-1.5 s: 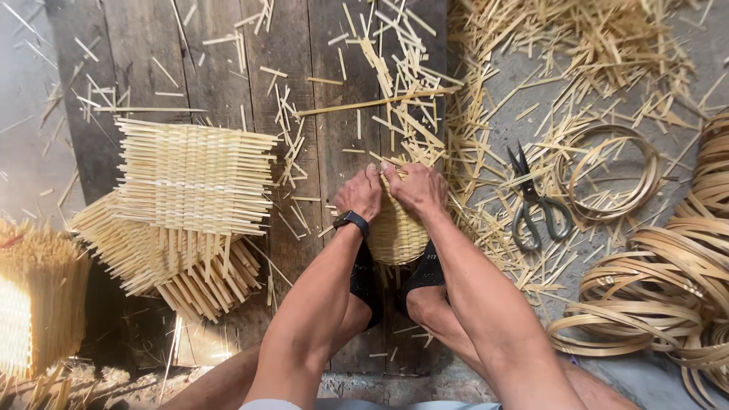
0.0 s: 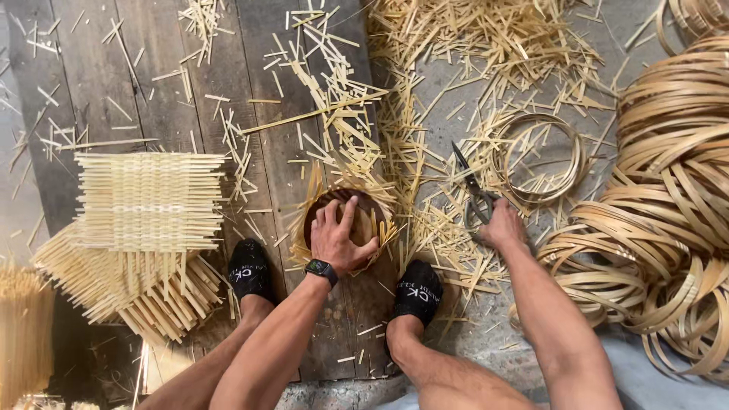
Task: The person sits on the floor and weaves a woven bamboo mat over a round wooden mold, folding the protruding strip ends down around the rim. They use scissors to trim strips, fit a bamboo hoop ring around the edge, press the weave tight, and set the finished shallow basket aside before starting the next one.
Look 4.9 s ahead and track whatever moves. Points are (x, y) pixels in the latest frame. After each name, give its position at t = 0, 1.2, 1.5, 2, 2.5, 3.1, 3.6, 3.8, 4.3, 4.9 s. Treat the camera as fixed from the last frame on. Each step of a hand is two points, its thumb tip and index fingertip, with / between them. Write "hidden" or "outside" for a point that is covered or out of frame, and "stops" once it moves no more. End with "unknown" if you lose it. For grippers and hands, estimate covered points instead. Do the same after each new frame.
dark metal scissors: (476, 196) (428, 214) (425, 210) (416, 199) (413, 202) (415, 203) (416, 205) (403, 201) (398, 200) (405, 201)
round wooden mold: (347, 223) (361, 218) (361, 218) (359, 218) (357, 219) (351, 222) (349, 224) stops
shallow woven bamboo basket: (346, 228) (359, 220) (360, 220) (357, 220) (356, 222) (349, 224) (349, 226) (350, 225) (349, 227) (345, 229)
left hand: (375, 241)/(352, 194) (389, 230)/(356, 194) (387, 235)/(359, 195) (380, 243)/(364, 197) (383, 241)/(360, 195) (367, 254)/(363, 199) (362, 251)/(362, 197) (359, 253)/(365, 198) (369, 246)/(358, 197) (365, 248)/(353, 198)
right hand: (488, 231)/(501, 205) (430, 234)/(447, 224) (448, 217)/(455, 219) (436, 199)/(447, 199) (428, 206)/(438, 198) (434, 198)/(438, 201) (436, 200)/(441, 204) (412, 200)/(431, 200) (419, 201)/(430, 199) (431, 196)/(440, 200)

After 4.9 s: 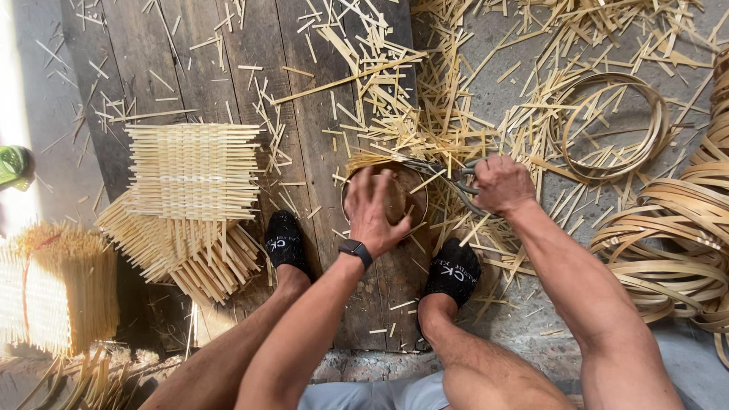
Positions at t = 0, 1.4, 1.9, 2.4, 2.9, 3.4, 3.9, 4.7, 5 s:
dark metal scissors: (450, 175) (461, 182) (455, 184) (526, 235) (507, 135) (508, 145) stops
round wooden mold: (387, 202) (386, 198) (383, 195) (384, 194) (383, 193) (401, 214) (401, 214) (399, 198) (403, 200)
shallow woven bamboo basket: (385, 204) (382, 199) (379, 197) (379, 196) (383, 197) (400, 217) stops
left hand: (405, 225)/(394, 172) (398, 226)/(403, 177) (387, 227)/(407, 185) (398, 222)/(398, 170) (369, 160)/(352, 127) (414, 173)/(405, 165) (408, 168)/(400, 158) (366, 174)/(365, 176) (384, 218)/(384, 216)
right hand: (480, 171)/(490, 175) (476, 172)/(481, 179) (468, 176)/(477, 180) (509, 241)/(517, 240) (507, 162)/(518, 160) (427, 181)/(430, 177) (427, 184)/(431, 181) (434, 194)/(430, 193) (428, 211)/(428, 213)

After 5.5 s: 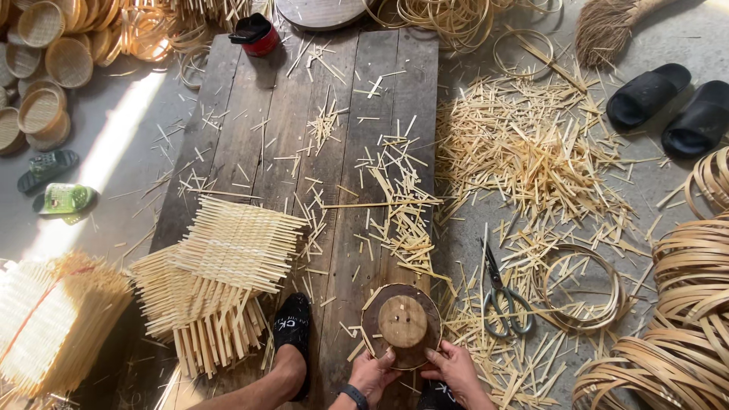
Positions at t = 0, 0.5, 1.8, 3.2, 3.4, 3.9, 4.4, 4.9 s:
round wooden mold: (402, 323) (405, 316) (452, 316) (388, 294) (388, 293) hidden hidden hidden
shallow woven bamboo basket: (402, 327) (401, 320) (374, 324) (314, 60) stops
square woven bamboo mat: (240, 245) (240, 245) (240, 245) (239, 236) (251, 237) (382, 302) (387, 303) (388, 304)
left hand: (391, 350)/(390, 344) (389, 342)/(387, 336) (348, 329)/(345, 323) (270, 255)/(276, 249) (269, 235)/(276, 236) (429, 368)/(426, 331) (373, 348)/(391, 303) (371, 348)/(395, 308)
right hand: (426, 344)/(422, 343) (428, 340)/(432, 334) (466, 321)/(452, 309) (409, 314)/(404, 326) (429, 312)/(419, 321) (428, 313)/(431, 308) stops

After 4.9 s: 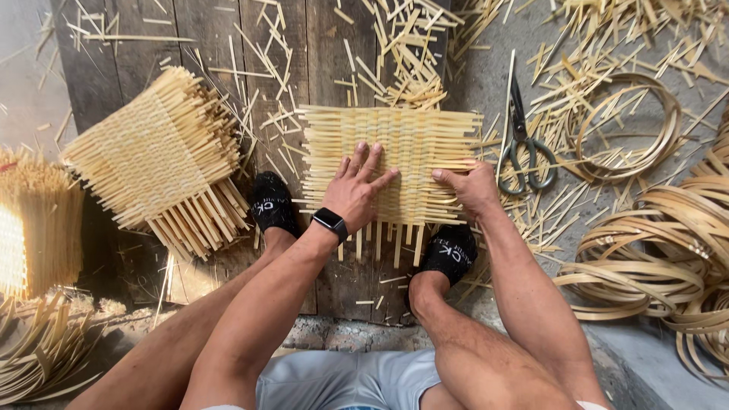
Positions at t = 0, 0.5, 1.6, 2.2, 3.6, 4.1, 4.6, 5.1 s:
bamboo hoop ring: hidden hidden (458, 190) (439, 181) (429, 228) (403, 216) (394, 161) (387, 162)
left hand: (372, 212)/(397, 169) (367, 218)/(391, 175) (386, 130)/(418, 145) (342, 152)/(351, 139) (353, 139)/(389, 159) (346, 125)/(335, 155) (342, 139)/(340, 139) (337, 157)/(334, 153)
right hand: (434, 176)/(437, 164) (506, 150)/(506, 155) (534, 247)/(520, 237) (514, 236)/(505, 215) (460, 178)/(457, 151) (487, 153)/(452, 171) (446, 151)/(452, 144) (434, 159)/(438, 149)

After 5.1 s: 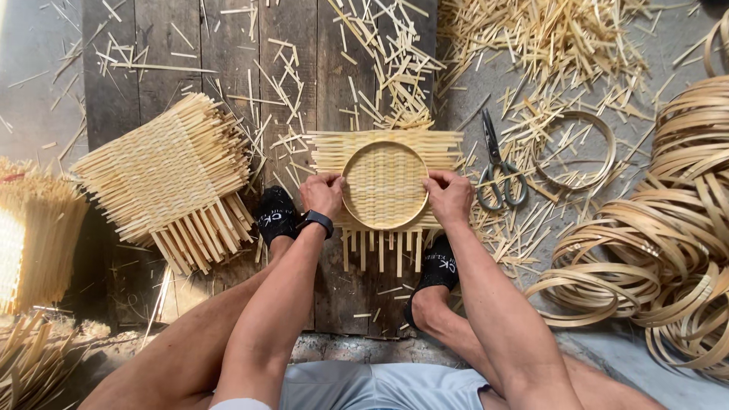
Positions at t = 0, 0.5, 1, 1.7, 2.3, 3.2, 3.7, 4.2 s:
square woven bamboo mat: (386, 182) (386, 182) (386, 182) (386, 182) (401, 174) (387, 186) stops
left hand: (340, 180)/(337, 176) (336, 175)/(333, 173) (339, 173)/(337, 172) (344, 158)/(346, 158) (393, 149)/(392, 147) (388, 150)/(386, 147) (388, 148)/(383, 156) (375, 141)/(369, 150)
right hand: (426, 182)/(429, 173) (421, 178)/(423, 174) (422, 178)/(427, 172) (421, 177)/(431, 167) (362, 229)/(360, 189) (395, 150)/(397, 140) (410, 140)/(409, 147) (407, 143)/(403, 167)

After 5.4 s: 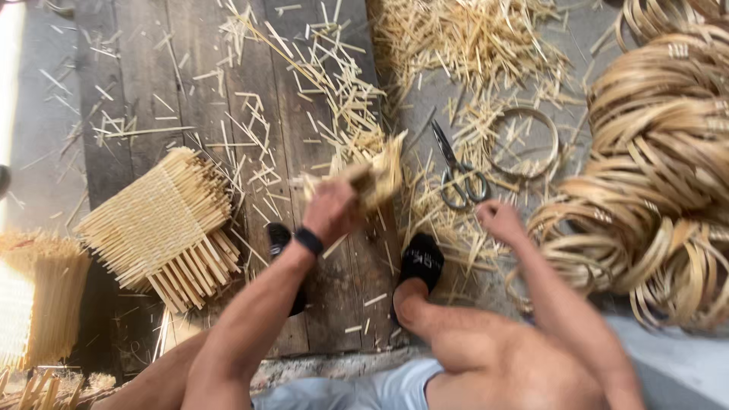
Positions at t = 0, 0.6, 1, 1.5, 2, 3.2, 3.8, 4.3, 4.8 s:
dark metal scissors: (456, 171) (455, 184) (458, 234) (423, 208) (424, 198) (414, 200) stops
round wooden mold: (358, 182) (350, 212) (367, 207) (367, 205) (366, 208) stops
square woven bamboo mat: (362, 182) (351, 210) (369, 205) (368, 202) (367, 207) (358, 211) stops
left hand: (358, 203)/(353, 203) (371, 225)/(352, 186) (376, 231)/(386, 187) (381, 226)/(364, 181) (377, 232)/(368, 184) (378, 230)/(358, 184) (367, 238)/(370, 186) (380, 231)/(358, 183) (373, 239)/(378, 194)
right hand: (478, 209)/(478, 216) (458, 212)/(468, 201) (449, 250)/(465, 250) (439, 223)/(449, 215) (439, 209)/(449, 208) (424, 208)/(437, 198) (434, 201)/(440, 203) stops

